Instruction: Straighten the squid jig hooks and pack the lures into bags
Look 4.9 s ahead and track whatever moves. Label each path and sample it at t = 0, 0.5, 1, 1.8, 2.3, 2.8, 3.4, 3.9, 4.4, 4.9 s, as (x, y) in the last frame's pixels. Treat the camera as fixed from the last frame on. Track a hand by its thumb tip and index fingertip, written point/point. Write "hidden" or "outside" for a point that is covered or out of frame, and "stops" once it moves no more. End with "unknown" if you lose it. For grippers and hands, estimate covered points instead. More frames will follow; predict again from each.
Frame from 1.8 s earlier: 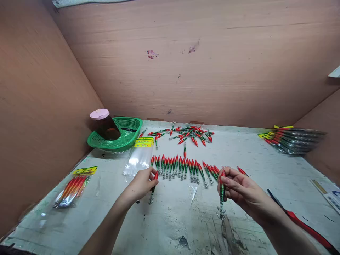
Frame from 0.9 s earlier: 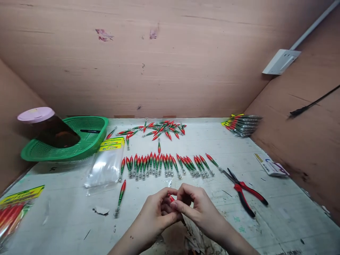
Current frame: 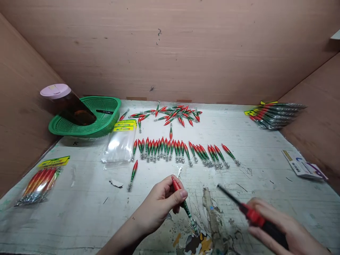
red and black pliers: (253, 215) (241, 225) (223, 240) (224, 229) (220, 235) (215, 231) (213, 214) (230, 197) (249, 191) (274, 183)
red and green squid jig: (183, 202) (182, 213) (178, 213) (175, 204) (175, 203) (174, 202) (168, 190) (139, 169) (137, 173) (135, 176)
red and green squid jig: (171, 132) (171, 132) (171, 132) (171, 132) (171, 132) (171, 132) (171, 132) (171, 132) (171, 126) (161, 126)
left hand: (190, 191)/(181, 198) (195, 204)/(183, 205) (194, 205)/(181, 205) (185, 196)/(187, 192) (191, 202)/(174, 194) (192, 201)/(173, 193) (177, 185)/(168, 185) (144, 172)/(140, 166) (174, 129)/(170, 127) (163, 125)/(159, 124)

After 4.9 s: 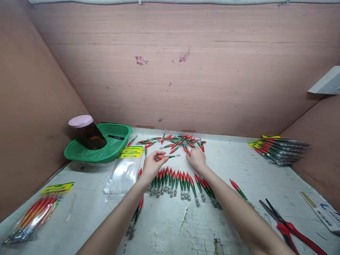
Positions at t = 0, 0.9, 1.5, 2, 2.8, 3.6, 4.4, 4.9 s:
red and black pliers: (284, 226) (284, 226) (284, 226) (284, 226) (284, 226) (286, 231) outside outside
red and green squid jig: (168, 157) (166, 202) (174, 227) (152, 220) (152, 214) stops
red and green squid jig: (188, 151) (198, 182) (189, 213) (171, 219) (185, 246) (195, 246) (183, 235) (188, 246)
left hand: (169, 156)/(166, 154) (169, 191)/(167, 174) (179, 209)/(180, 185) (158, 213)/(160, 196) (192, 244)/(187, 223) (202, 242)/(195, 232) (190, 227)/(184, 224) (196, 237)/(190, 232)
right hand: (186, 152)/(188, 149) (200, 175)/(190, 168) (187, 205)/(188, 193) (161, 212)/(173, 203) (180, 230)/(187, 226) (286, 239)/(289, 235) unknown

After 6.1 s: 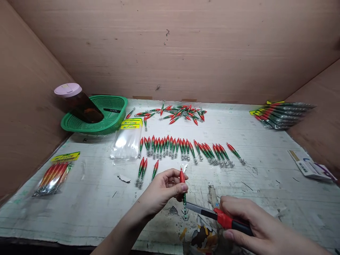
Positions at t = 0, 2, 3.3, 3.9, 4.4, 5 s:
red and black pliers: (223, 218) (269, 176) (286, 183) stops
red and green squid jig: (184, 193) (157, 166) (157, 166) (157, 166) (157, 166) hidden
red and green squid jig: hidden (175, 118) (173, 147) (178, 160) (151, 153) (161, 178)
red and green squid jig: hidden hidden (201, 135) (197, 159) (202, 161) (204, 174)
left hand: (192, 186)/(185, 182) (177, 121)/(174, 117) (175, 154)/(174, 151) (184, 168)/(182, 162) (147, 150)/(150, 152) (174, 161)/(173, 161)
right hand: (226, 233)/(228, 233) (255, 167)/(260, 172) (206, 139)/(209, 140) (199, 169)/(203, 164) (208, 164)/(207, 162) (213, 171)/(208, 165)

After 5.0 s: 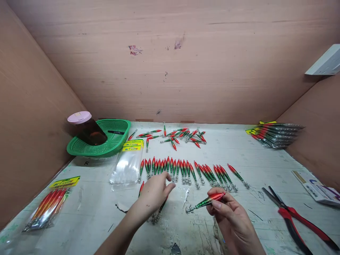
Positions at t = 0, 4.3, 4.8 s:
red and green squid jig: (206, 202) (168, 202) (168, 202)
red and green squid jig: hidden (165, 141) (167, 134)
left hand: (175, 185)/(175, 186) (164, 140)/(163, 140) (161, 133)/(162, 133)
right hand: (214, 198)/(210, 191) (181, 204)/(180, 199) (173, 140)/(174, 138)

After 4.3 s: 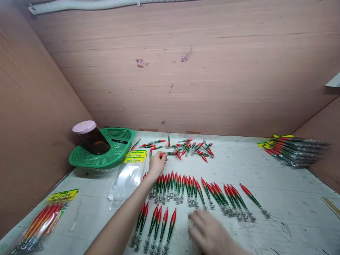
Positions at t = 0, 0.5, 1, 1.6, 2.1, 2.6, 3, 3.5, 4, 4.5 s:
red and green squid jig: (169, 154) (170, 146) (159, 149) (180, 208) (193, 226) (201, 235) hidden hidden hidden hidden
red and green squid jig: hidden hidden (190, 140) (202, 209) (206, 228) (203, 237) (188, 238) (186, 246) outside outside
red and green squid jig: hidden (174, 153) (178, 167) stops
left hand: (168, 153)/(166, 152) (164, 145)/(165, 145) (157, 147)/(158, 147) (186, 198)/(187, 188) (197, 216)/(197, 201) (202, 223)/(201, 213) (196, 227)/(191, 210) (194, 232)/(188, 213) (213, 253)/(200, 226) (212, 252)/(199, 224)
right hand: (185, 232)/(184, 226) (177, 153)/(178, 150) (190, 134)/(188, 133) (200, 188)/(192, 175) (205, 204)/(206, 197) (201, 212)/(204, 210) outside outside outside outside

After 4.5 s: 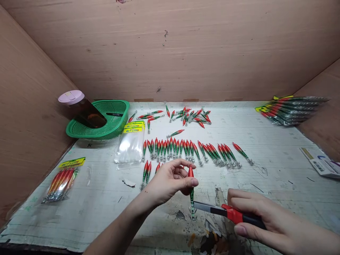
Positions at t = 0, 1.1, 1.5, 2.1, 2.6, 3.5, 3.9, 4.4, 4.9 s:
red and black pliers: (232, 213) (229, 212) (231, 212) (227, 209) stops
left hand: (205, 182)/(195, 170) (201, 180)/(192, 170) (202, 180)/(192, 168) (202, 179)/(189, 170) (198, 176)/(187, 170) (202, 178)/(191, 170) (202, 179)/(192, 171) (202, 178)/(190, 170) (199, 179)/(188, 171)
right hand: (236, 229)/(237, 230) (231, 224)/(235, 227) (233, 225)/(236, 226) (226, 218)/(236, 224) (227, 220)/(234, 224) (226, 219)/(238, 224) (232, 222)/(239, 225) (231, 223)/(245, 228) (227, 221)/(238, 226)

